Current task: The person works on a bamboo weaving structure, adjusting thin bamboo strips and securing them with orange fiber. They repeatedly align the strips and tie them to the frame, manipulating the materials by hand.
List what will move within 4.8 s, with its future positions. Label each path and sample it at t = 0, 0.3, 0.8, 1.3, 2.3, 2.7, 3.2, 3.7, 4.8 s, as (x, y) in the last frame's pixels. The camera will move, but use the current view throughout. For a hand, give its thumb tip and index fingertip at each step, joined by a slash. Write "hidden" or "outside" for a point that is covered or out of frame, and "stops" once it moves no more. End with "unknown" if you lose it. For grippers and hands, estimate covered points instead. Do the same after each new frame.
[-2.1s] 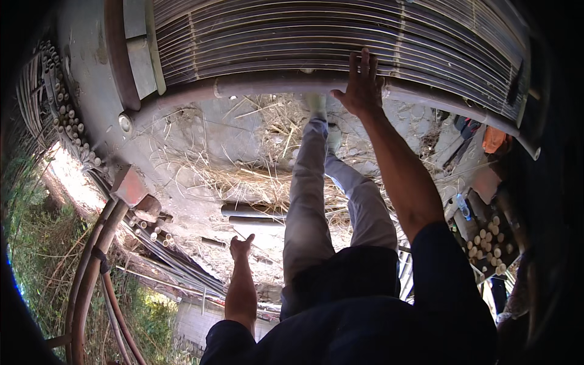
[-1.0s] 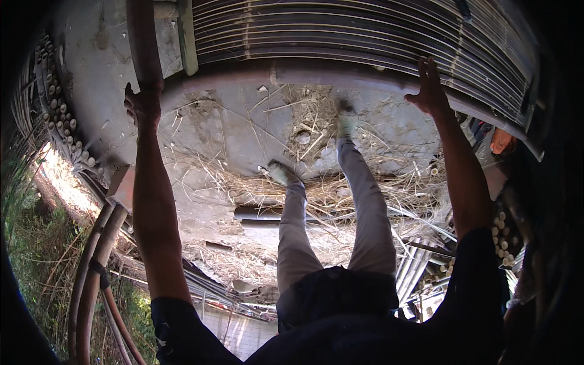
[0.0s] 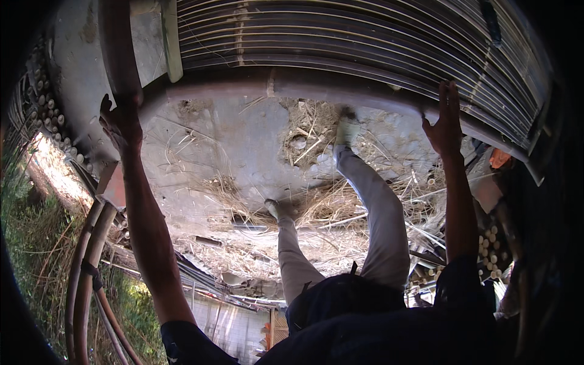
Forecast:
left hand: (136, 97)/(105, 95) (138, 97)/(110, 96) (141, 96)/(112, 98) (133, 88)/(109, 91) (335, 184)/(328, 166) (356, 216)/(349, 199) (415, 227)/(415, 211) (315, 230)/(308, 220) (410, 244)/(404, 233)
right hand: (426, 117)/(443, 82) (426, 122)/(441, 82) (425, 128)/(439, 84) (424, 119)/(439, 82) (390, 262)/(406, 247) (393, 266)/(400, 255) (358, 298)/(360, 293) (416, 289)/(422, 282) (500, 188)/(498, 185)

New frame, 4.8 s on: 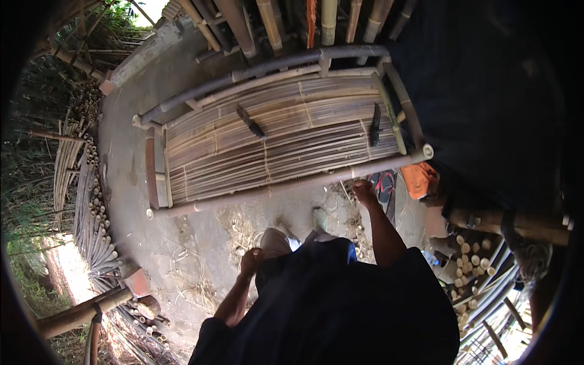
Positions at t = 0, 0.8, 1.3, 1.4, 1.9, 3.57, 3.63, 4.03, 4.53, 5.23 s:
broad knife with black handle: (250, 121) (250, 121) (250, 121) (250, 121) (251, 125) (399, 217) (400, 215) (396, 210) (393, 213) hidden
slim dark knife: (375, 125) (375, 125) (375, 125) (375, 125) (375, 125) (395, 210) (397, 209) (393, 203) (385, 214) hidden
left hand: (262, 253)/(259, 250) (223, 83)/(214, 77) (222, 72)/(220, 79) (222, 72)/(220, 79) (219, 75)/(213, 80) (342, 149)/(322, 141) (342, 148)/(322, 141) (344, 148)/(323, 139) (346, 151)/(328, 141) (221, 74)/(214, 76)
right hand: (350, 193)/(351, 193) (286, 121)/(289, 117) (273, 100)/(275, 88) (270, 102)/(272, 90) (260, 141)/(264, 133) (385, 222)/(390, 227) (386, 217)/(390, 223) (383, 206)/(385, 215) (389, 220)/(388, 224) (280, 105)/(278, 94)

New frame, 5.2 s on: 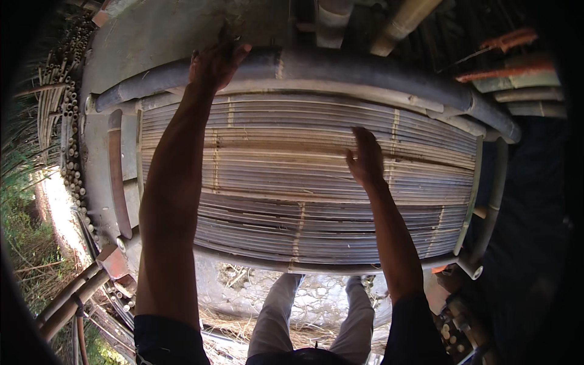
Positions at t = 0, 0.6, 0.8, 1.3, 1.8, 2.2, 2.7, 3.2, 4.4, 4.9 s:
bunch of long thin bamboo strips: (310, 101) (310, 101) (310, 101) (280, 126) (275, 131) (298, 177) (284, 192) (329, 162) (221, 306) (251, 319)
left hand: (249, 48)/(233, 43) (250, 48)/(229, 61) (249, 49)/(230, 61) (249, 49)/(233, 59) (248, 47)/(235, 52) (249, 50)/(236, 53) (240, 52)/(225, 45) (270, 156)/(251, 168) (159, 269)/(144, 269) (148, 237)/(139, 230)
right hand: (349, 149)/(354, 128) (303, 119)/(319, 89) (303, 113)/(320, 93) (308, 108)/(327, 124) (314, 121)/(336, 136) (331, 142)/(347, 155) (317, 158)/(339, 181) (408, 139)/(435, 141) (427, 313)/(435, 308) (418, 355)/(430, 356)

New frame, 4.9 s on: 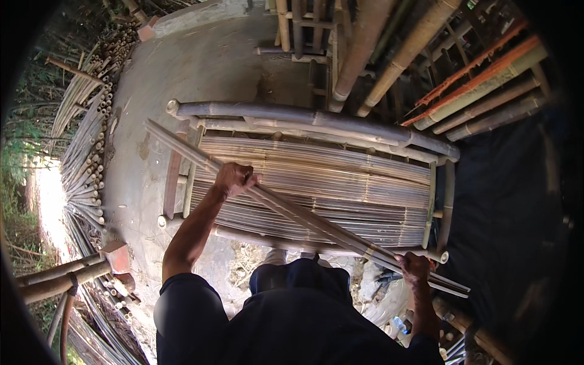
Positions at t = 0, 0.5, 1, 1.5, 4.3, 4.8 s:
bunch of long thin bamboo strips: (306, 219) (324, 192) (332, 167) (313, 47) (313, 63) (288, 64)
left hand: (258, 176)/(247, 176) (329, 201)/(332, 196) (315, 148)/(322, 144) (229, 62)/(236, 57) (293, 73)/(297, 78) (294, 70)/(290, 68)
right hand: (396, 258)/(406, 264) (376, 227)/(382, 238) (380, 205)/(396, 213) outside unknown

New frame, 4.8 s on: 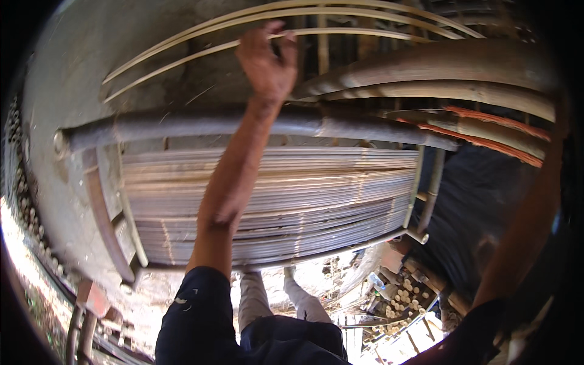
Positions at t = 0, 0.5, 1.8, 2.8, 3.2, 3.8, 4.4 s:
row of loose bamboo seat slats: (287, 203) (287, 203) (209, 197) (201, 199) (207, 198) (213, 197) (212, 200)
left hand: (288, 35)/(277, 28) (181, 194)/(161, 184) (163, 124)/(147, 112) (158, 168)/(142, 150) (160, 174)/(141, 159) (166, 190)/(150, 169) (164, 186)/(145, 170)

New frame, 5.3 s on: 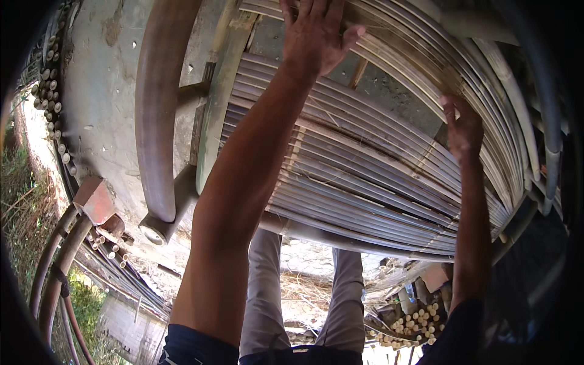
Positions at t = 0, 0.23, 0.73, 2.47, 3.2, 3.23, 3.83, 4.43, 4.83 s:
row of loose bamboo seat slats: (370, 128) (362, 129) (364, 133) (370, 113) (374, 102) (374, 104) (369, 110) (396, 100) (396, 100)
left hand: (369, 29)/outside (359, 48)/outside (357, 47)/outside (294, 161)/(276, 123) (283, 174)/(267, 138) (285, 169)/(269, 133) (281, 159)/(268, 123) (253, 250)/(252, 233) (335, 255)/(336, 244)
right hand: (445, 100)/(450, 101) (418, 131)/(433, 116) (415, 113)/(424, 109) (349, 239)/(379, 226) (347, 234)/(374, 224) (347, 234)/(374, 223) (347, 224)/(370, 215) (313, 274)/(331, 263) (414, 265)/(424, 262)

